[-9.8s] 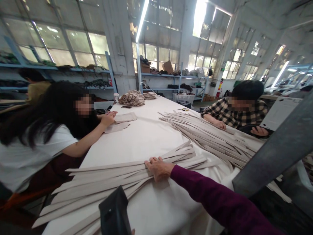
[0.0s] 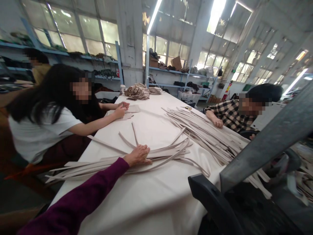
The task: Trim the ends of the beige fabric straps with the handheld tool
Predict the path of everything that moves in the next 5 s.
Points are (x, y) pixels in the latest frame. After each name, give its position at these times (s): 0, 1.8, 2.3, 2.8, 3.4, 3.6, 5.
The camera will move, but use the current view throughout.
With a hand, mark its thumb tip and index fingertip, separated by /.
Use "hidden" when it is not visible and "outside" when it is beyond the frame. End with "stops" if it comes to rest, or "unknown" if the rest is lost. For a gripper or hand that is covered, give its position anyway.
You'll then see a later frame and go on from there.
black handheld trimming tool with hose: hidden hidden hidden (192, 173) (198, 177) (198, 172) (207, 168)
beige fabric strap: hidden (167, 180) (168, 187) (170, 191) (175, 189) (176, 189) (166, 178)
left hand: (153, 161)/(150, 152) (170, 180)/(174, 182) (171, 186)/(178, 184) (175, 190)/(177, 190) (179, 176)/(181, 175) (180, 176)/(182, 176) (172, 146)/(175, 154)

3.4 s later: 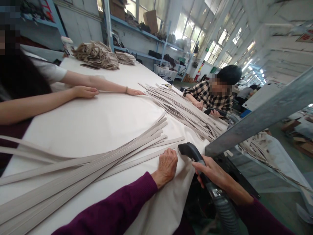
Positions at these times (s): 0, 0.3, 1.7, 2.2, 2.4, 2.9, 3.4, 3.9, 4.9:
black handheld trimming tool with hose: (197, 158) (194, 153) (203, 148) (215, 152) (209, 155) (199, 146) (197, 149) (197, 143) (195, 144)
beige fabric strap: (169, 170) (169, 169) (160, 163) (162, 164) (165, 173) (164, 170) (163, 171) (161, 172) (162, 174)
left hand: (172, 158)/(173, 156) (172, 158)/(174, 157) (162, 130)/(166, 137) (170, 136)/(170, 134) (176, 144)/(177, 143) (178, 147)/(174, 138) (178, 147)/(175, 138) stops
right hand: (192, 162)/(197, 168) (187, 154)/(191, 158) (199, 148)/(202, 156) (213, 160)/(214, 172) (207, 164)/(208, 174) (196, 154)/(197, 161) (194, 153)/(195, 160) (195, 149)/(196, 157) (191, 153)/(193, 162)

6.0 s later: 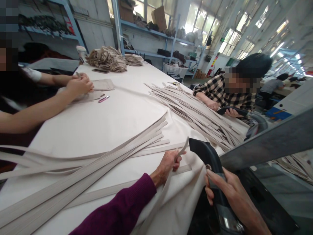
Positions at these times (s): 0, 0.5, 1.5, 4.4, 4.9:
black handheld trimming tool with hose: (213, 163) (214, 178) (215, 164) hidden (232, 181)
beige fabric strap: (164, 190) (169, 189) (167, 188) (165, 193) (163, 197)
left hand: (180, 150)/(186, 154) (183, 157)/(184, 154) (182, 161)/(188, 150) (181, 168)/(187, 164) (182, 165)/(187, 169)
right hand: (206, 169)/(209, 181) (209, 193)/(212, 212) (208, 171)/(210, 182) unknown

